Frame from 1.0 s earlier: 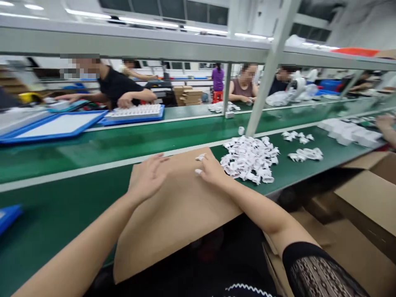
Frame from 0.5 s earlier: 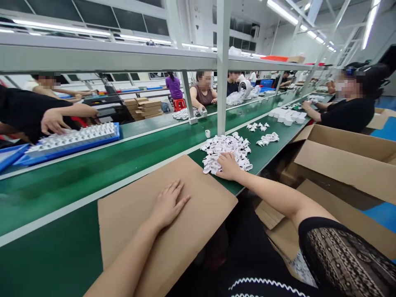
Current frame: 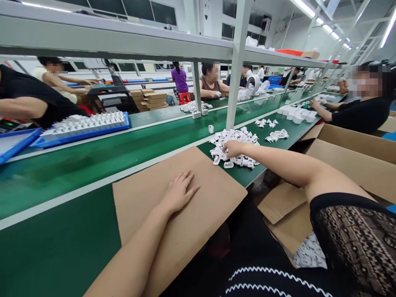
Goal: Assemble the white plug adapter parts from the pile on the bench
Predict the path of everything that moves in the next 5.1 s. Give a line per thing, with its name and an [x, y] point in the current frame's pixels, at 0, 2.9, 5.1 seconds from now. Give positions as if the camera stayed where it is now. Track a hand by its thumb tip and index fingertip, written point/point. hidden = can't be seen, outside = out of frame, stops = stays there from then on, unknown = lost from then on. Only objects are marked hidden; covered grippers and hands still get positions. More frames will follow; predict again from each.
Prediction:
white charger housing: [211, 129] [187, 148] [181, 174]
white two-pin plug cap: [225, 150] hidden [184, 173]
left hand: [197, 185]/[193, 174] [184, 154]/[178, 155] [189, 176]/[186, 180]

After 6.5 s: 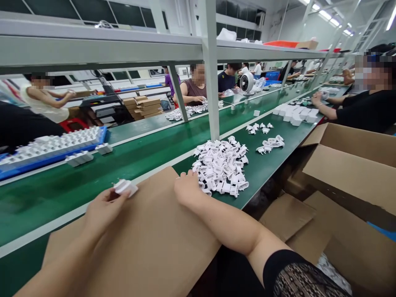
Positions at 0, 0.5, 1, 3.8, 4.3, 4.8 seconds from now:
white charger housing: [128, 196] [113, 173] [94, 179] hidden hidden hidden
white two-pin plug cap: [126, 193] [108, 171] [89, 175] hidden hidden hidden
white two-pin plug cap: hidden hidden [171, 191] hidden hidden [159, 202]
right hand: [181, 194]/[180, 184] [172, 193]/[164, 190] [174, 191]/[163, 192] unknown

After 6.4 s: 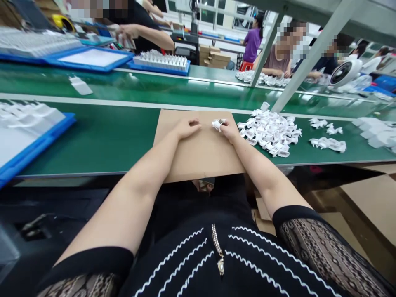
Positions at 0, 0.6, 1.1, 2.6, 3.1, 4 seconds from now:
white charger housing: [265, 106] [265, 106] [265, 106] [265, 106] [226, 97] [208, 118]
white two-pin plug cap: [217, 125] [214, 126] [214, 127] [208, 135] [208, 137] [211, 108]
left hand: [204, 127]/[200, 124] [201, 125]/[201, 122] [202, 127]/[202, 123] [208, 123]/[202, 120] [231, 102]/[224, 100] [212, 124]/[213, 120]
right hand: [210, 121]/[213, 124] [210, 126]/[210, 125] [210, 127]/[210, 125] [211, 138]/[209, 138] [213, 140]/[206, 137] [209, 106]/[209, 108]

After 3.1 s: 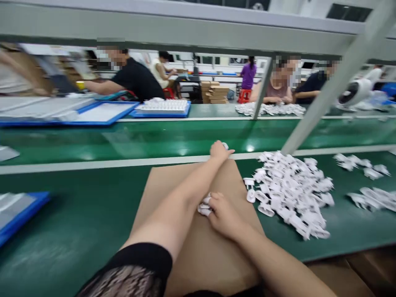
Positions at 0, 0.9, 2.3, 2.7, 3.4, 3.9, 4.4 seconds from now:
white charger housing: [225, 146] [195, 187] [188, 188] [186, 188] [185, 186] [187, 173] [175, 141]
white two-pin plug cap: [204, 207] [189, 181] [188, 186] [190, 186] [196, 183] [197, 166] [177, 137]
left hand: [231, 147]/[222, 144] [208, 192]/[210, 181] [207, 192]/[205, 190] [207, 192]/[205, 191] [206, 190]/[205, 184] [207, 171]/[205, 168] [182, 143]/[177, 142]
right hand: [210, 211]/[201, 209] [201, 177]/[202, 174] [212, 187]/[202, 186] [213, 188]/[206, 188] [212, 186]/[202, 176] [224, 178]/[222, 160] [246, 178]/[240, 177]

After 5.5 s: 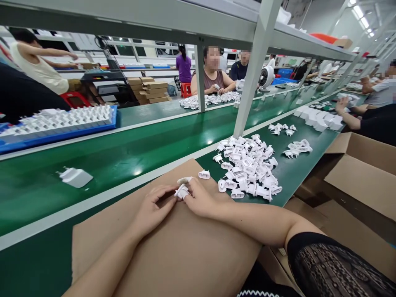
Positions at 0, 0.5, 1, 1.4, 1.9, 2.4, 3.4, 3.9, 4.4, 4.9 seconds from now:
white two-pin plug cap: [181, 192] [181, 190] [180, 185] [178, 185] [171, 194] [175, 188] [176, 193] stops
left hand: [177, 195]/[179, 189] [177, 195]/[175, 193] [173, 189]/[174, 191] [173, 190]/[174, 191] [169, 187]/[169, 190] [171, 190]/[171, 193] [176, 198]/[174, 199] [175, 198]/[173, 199] [176, 198]/[174, 198] [177, 199]/[174, 202]
right hand: [184, 195]/[180, 186] [179, 192]/[176, 179] [178, 187]/[179, 184] [177, 187]/[178, 184] [171, 198]/[173, 191] [177, 193]/[179, 178] [169, 201]/[177, 183] [169, 201]/[173, 187] stops

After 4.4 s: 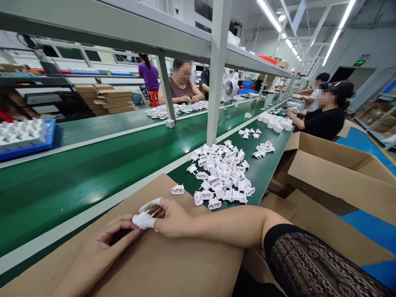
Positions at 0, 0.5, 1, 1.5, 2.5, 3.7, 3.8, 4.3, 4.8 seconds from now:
right hand: [131, 232]/[138, 212] [130, 233]/[139, 214] [130, 233]/[138, 214] [137, 231]/[139, 213] [135, 222]/[140, 210] [131, 225]/[139, 212] [131, 226]/[139, 213] [136, 225]/[139, 213] [132, 229]/[139, 213]

